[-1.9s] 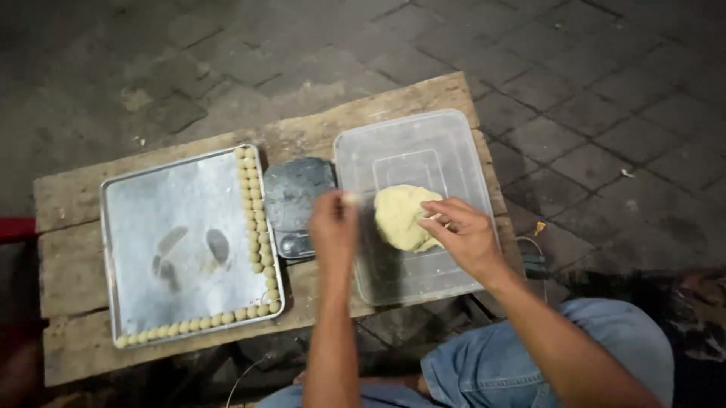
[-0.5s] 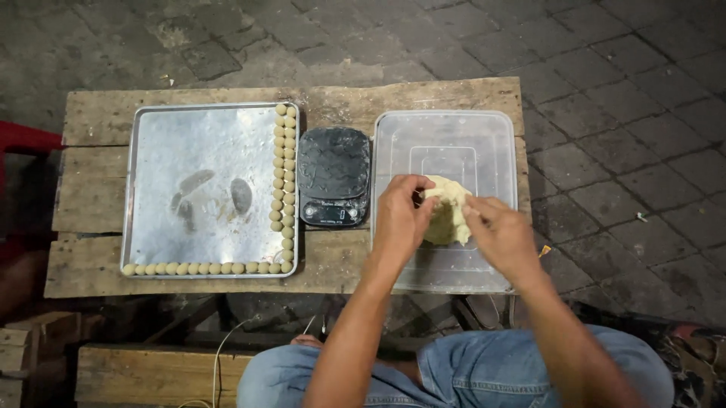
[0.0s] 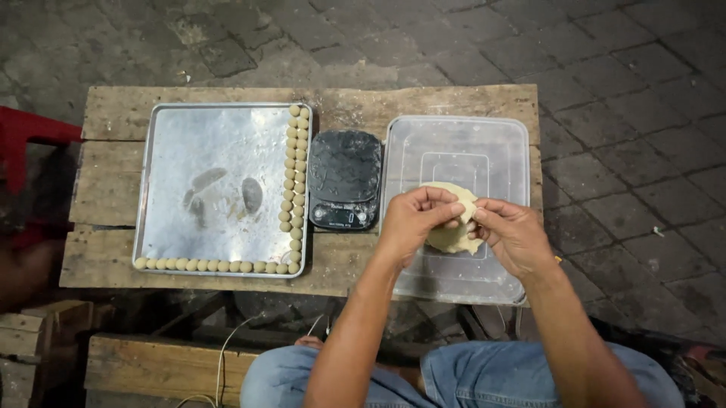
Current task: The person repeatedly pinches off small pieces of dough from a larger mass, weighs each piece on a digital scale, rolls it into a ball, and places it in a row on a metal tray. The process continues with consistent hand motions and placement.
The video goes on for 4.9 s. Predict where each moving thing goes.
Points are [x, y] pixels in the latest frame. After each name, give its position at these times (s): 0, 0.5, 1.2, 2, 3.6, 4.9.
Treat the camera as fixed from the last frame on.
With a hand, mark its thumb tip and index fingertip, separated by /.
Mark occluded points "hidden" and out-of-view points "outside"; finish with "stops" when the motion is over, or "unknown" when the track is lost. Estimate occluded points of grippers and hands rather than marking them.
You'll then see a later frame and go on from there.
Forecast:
small dough ball: [466, 211] [467, 198] [466, 197] [469, 208] hidden [273, 238]
left hand: [460, 205]/[454, 196] [464, 198]/[462, 200] [467, 202]/[459, 183] [467, 201]/[468, 196] [462, 240]/[472, 234] [280, 234]/[267, 223]
right hand: [476, 212]/[474, 203] [471, 202]/[473, 188] [472, 206]/[480, 191] [461, 216]/[467, 204] [461, 242]/[467, 194] [496, 213]/[470, 200]

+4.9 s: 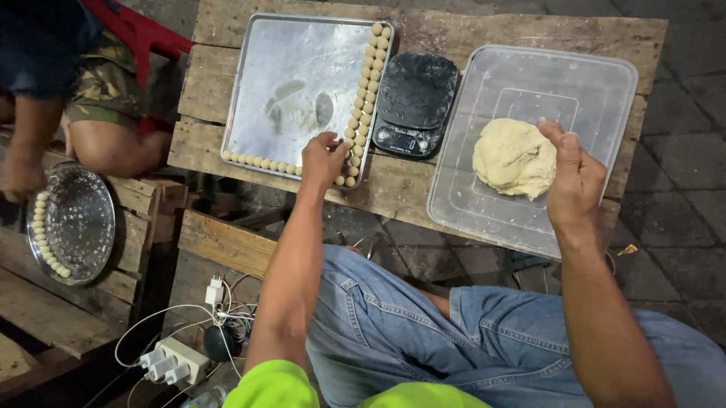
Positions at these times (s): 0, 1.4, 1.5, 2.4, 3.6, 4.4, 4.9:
small dough ball: hidden hidden hidden hidden [557, 140] [418, 97] [415, 96]
left hand: [345, 145]/[336, 135] [344, 141]/[342, 114] [343, 141]/[339, 111] [497, 191]/[511, 139] [528, 177]/[527, 139] [416, 102]/[410, 93] [525, 161]/[531, 141]
right hand: [570, 136]/[545, 126] [548, 137]/[548, 129] [551, 137]/[552, 128] [532, 179]/[554, 156] [553, 150]/[561, 136] [561, 127]/[546, 129] [554, 144]/[565, 138]

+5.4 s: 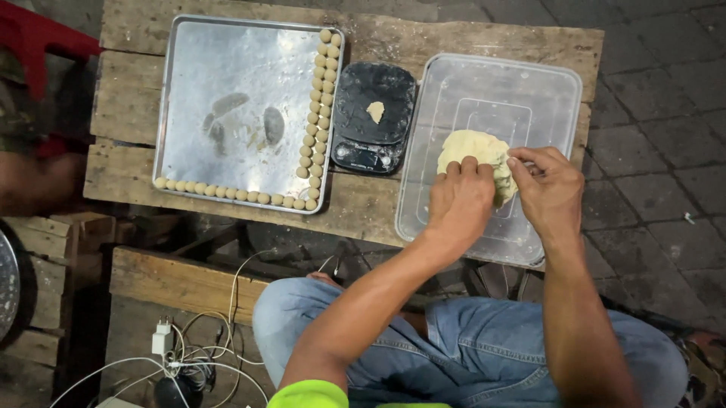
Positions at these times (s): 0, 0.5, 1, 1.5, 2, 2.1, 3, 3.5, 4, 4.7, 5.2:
small dough ball: [375, 111] [375, 111] [377, 109] [491, 157] [480, 169] [480, 170] [481, 166] [481, 173] hidden hidden hidden
left hand: [480, 186]/[481, 179] [437, 150]/[432, 147] [380, 116]/[367, 103] [486, 170]/[491, 149] [470, 165]/[465, 152] [469, 162]/[466, 155] [481, 166]/[477, 155] [475, 164]/[475, 165] [498, 189]/[512, 177] [468, 191]/[491, 176] [427, 211]/[436, 132]
right hand: [509, 163]/[512, 153] [508, 163]/[512, 152] [503, 164]/[505, 155] [494, 161]/[501, 145] [490, 171]/[491, 162] [490, 173]/[493, 162] [484, 170]/[490, 158] [487, 178]/[490, 158] [506, 172]/[507, 135] [464, 191]/[475, 110] [441, 164]/[456, 91]

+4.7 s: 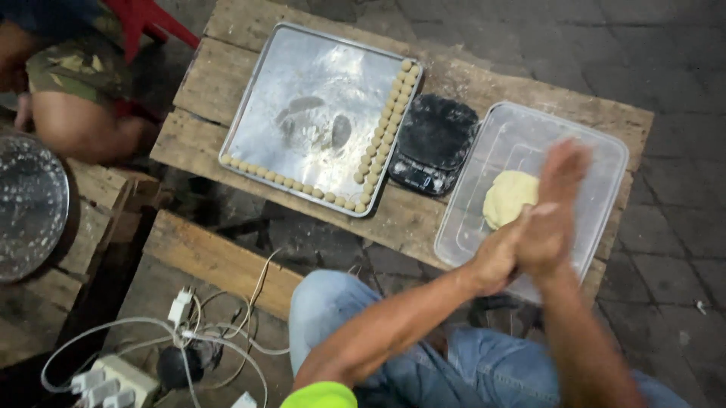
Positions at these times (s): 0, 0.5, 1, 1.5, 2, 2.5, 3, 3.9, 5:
small dough ball: hidden hidden hidden hidden [424, 154] hidden hidden [352, 176] [362, 177]
left hand: [524, 216]/[545, 208] [494, 223]/[515, 156] [516, 195]/[539, 191] [479, 158]/[513, 131] [431, 158]/[434, 140] [349, 179]/[344, 159] [352, 186]/[345, 162] [346, 179]/[351, 165] [352, 178]/[359, 158]
right hand: [538, 209]/[558, 142] [528, 180]/[557, 120] [524, 168]/[526, 143] [442, 227]/[461, 157] [549, 223]/[562, 179] [568, 244]/[574, 223] [559, 246]/[569, 225] [569, 242]/[578, 226] [585, 235]/[592, 223]

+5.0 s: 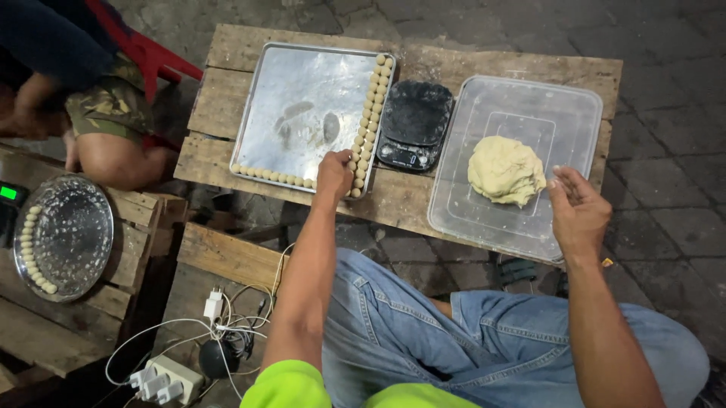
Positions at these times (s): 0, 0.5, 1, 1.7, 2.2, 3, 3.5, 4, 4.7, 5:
small dough ball: hidden hidden hidden [533, 192] [531, 180] [424, 117] [423, 116] [423, 116] [494, 157] [501, 157]
left hand: [342, 169]/[347, 151] [360, 151]/[346, 135] [452, 323]/[459, 303] [505, 208]/[531, 181] [519, 202]/[519, 174] [443, 125]/[429, 111] [655, 375]/[661, 398] [419, 126]/[416, 111] [489, 167]/[491, 153] [491, 157]/[494, 152]
right hand: [553, 182]/[559, 169] [554, 182]/[561, 170] [515, 204]/[538, 184] [521, 194]/[531, 188] [541, 181]/[540, 174] [559, 167]/[542, 168] [554, 170]/[536, 175] [547, 166]/[542, 165] [497, 165]/[503, 153] [506, 170]/[510, 160]

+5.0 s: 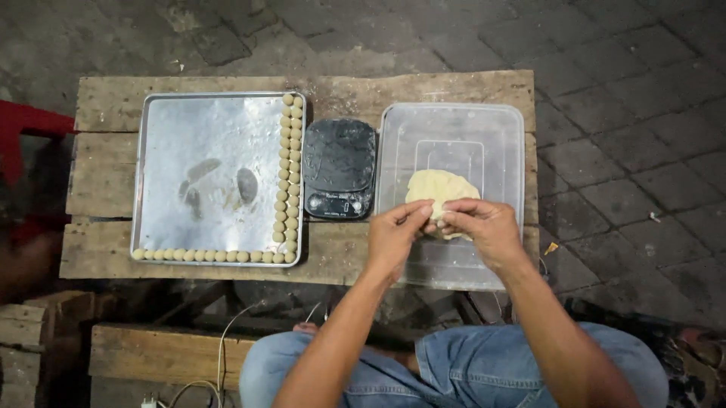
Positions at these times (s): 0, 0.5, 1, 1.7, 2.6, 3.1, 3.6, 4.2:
small dough ball: [438, 211] [436, 206] [440, 209] [435, 216] hidden hidden hidden [384, 236]
left hand: [428, 209]/[430, 201] [434, 209]/[436, 203] [432, 209]/[434, 206] [435, 216]/[440, 208] [458, 231]/[479, 229] [417, 228]/[441, 178] [455, 229]/[482, 233] [394, 235]/[393, 219]
right hand: [446, 217]/[448, 204] [437, 214]/[442, 207] [447, 215]/[452, 205] [440, 221]/[445, 189] [455, 241]/[462, 188] [421, 297]/[421, 229] [453, 228]/[466, 202] [486, 225]/[493, 176]

